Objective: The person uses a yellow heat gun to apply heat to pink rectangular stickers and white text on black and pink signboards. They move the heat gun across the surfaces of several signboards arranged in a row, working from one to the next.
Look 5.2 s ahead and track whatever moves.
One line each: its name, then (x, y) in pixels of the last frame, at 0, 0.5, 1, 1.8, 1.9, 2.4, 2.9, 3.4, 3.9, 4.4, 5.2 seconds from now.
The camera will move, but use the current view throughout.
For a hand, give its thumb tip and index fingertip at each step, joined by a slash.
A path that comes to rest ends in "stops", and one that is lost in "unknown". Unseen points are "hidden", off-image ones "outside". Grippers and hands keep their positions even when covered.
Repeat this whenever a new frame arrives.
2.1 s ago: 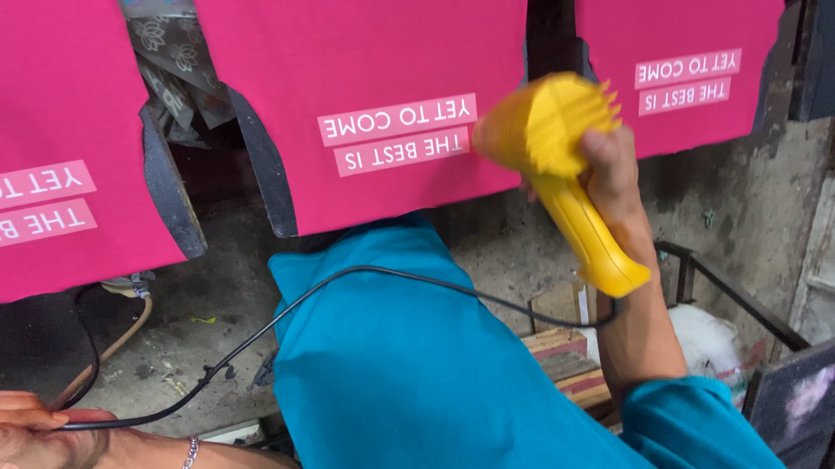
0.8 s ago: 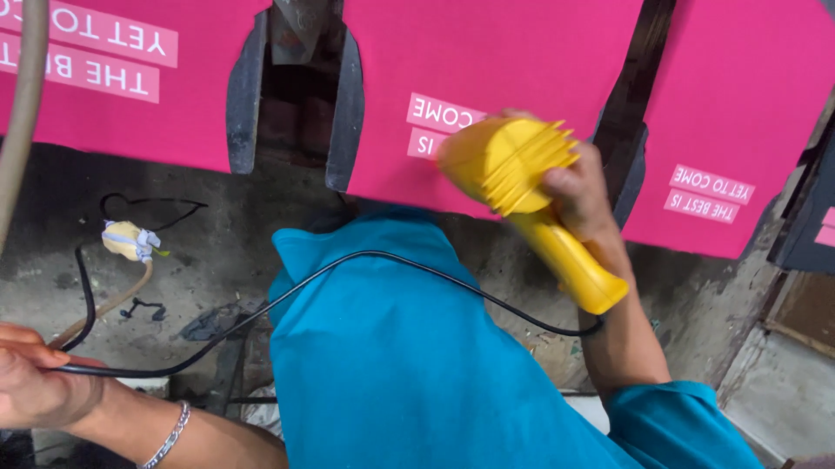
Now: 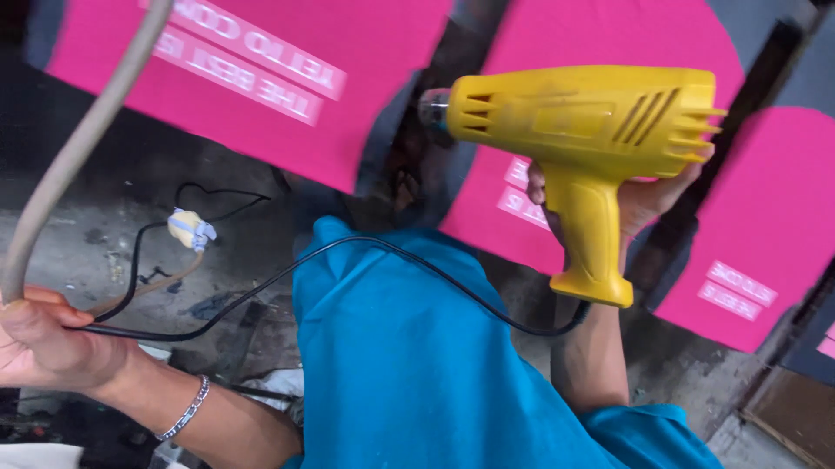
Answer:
yellow heat gun: (581, 141) outside outside outside outside (227, 0) (276, 43) (351, 92) (324, 133) (291, 109) (204, 88)
black power cord: (333, 244) (102, 169) (35, 154) (46, 144) (57, 139) (73, 141) (97, 149) (122, 149) (130, 162) (119, 160) (64, 161)
beige extension cable: (85, 137) outside outside outside outside outside outside outside outside outside outside
left hand: (13, 309)/(76, 329) outside outside outside outside outside outside outside outside outside outside
right hand: (546, 184)/(510, 118) outside outside outside outside outside/(251, 4) (271, 16)/(296, 34) (365, 68)/(375, 71) (319, 114)/(349, 94) (295, 104)/(317, 82) (175, 63)/(248, 27)

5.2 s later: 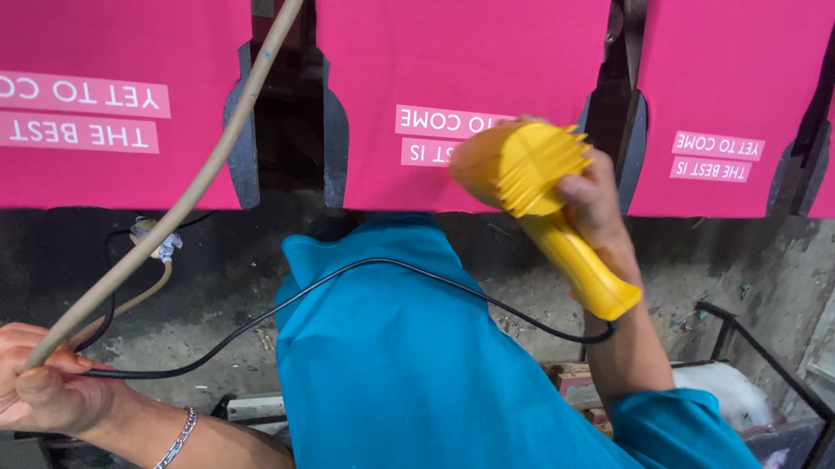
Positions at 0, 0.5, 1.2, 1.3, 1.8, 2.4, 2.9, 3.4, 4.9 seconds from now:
yellow heat gun: (532, 185) (480, 168) outside outside outside outside outside outside (25, 174)
black power cord: (342, 268) (328, 272) outside outside outside outside outside outside outside
beige extension cable: (198, 185) (201, 211) outside outside outside outside outside outside outside
left hand: (29, 378)/(77, 370) (38, 407)/(81, 403) outside outside outside outside outside outside outside
right hand: (556, 180)/(521, 125) (501, 161)/(466, 99) outside outside outside outside outside outside outside/(68, 110)

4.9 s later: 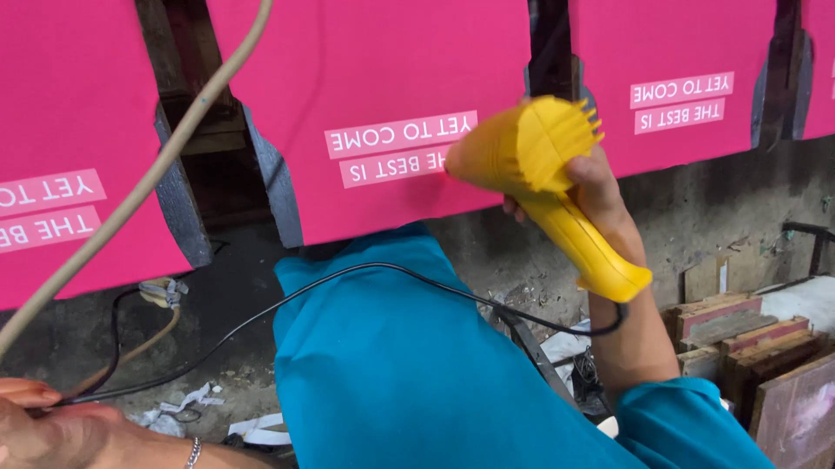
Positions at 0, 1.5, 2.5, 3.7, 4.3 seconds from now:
yellow heat gun: (540, 167) (445, 161) (159, 149) outside outside
black power cord: (333, 275) (310, 288) (151, 319) outside outside
beige extension cable: (154, 173) (147, 239) outside outside outside
left hand: outside/(49, 407) (25, 454)/(82, 451) outside outside outside
right hand: (567, 159)/(519, 121) (446, 166)/(414, 95) (89, 138)/(97, 80) outside outside

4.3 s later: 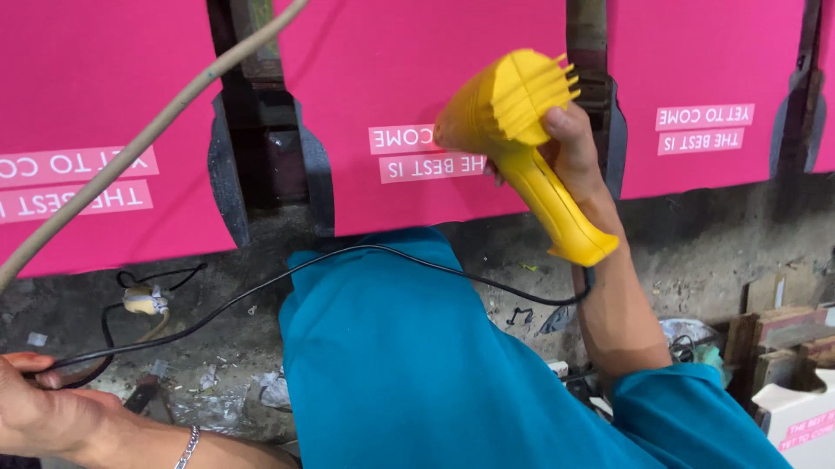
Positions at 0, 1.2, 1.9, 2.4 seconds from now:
yellow heat gun: (517, 125) (583, 175) (557, 185) (526, 174)
black power cord: (326, 255) (343, 252) (335, 264) (329, 267)
beige extension cable: (146, 137) (187, 125) (184, 147) (178, 165)
left hand: (2, 361)/(40, 372) (20, 326)/(52, 343) (18, 329)/(51, 348) (21, 367)/(53, 375)
right hand: (544, 111)/(504, 96) (619, 161)/(566, 138) (583, 185)/(536, 144) (547, 167)/(510, 133)

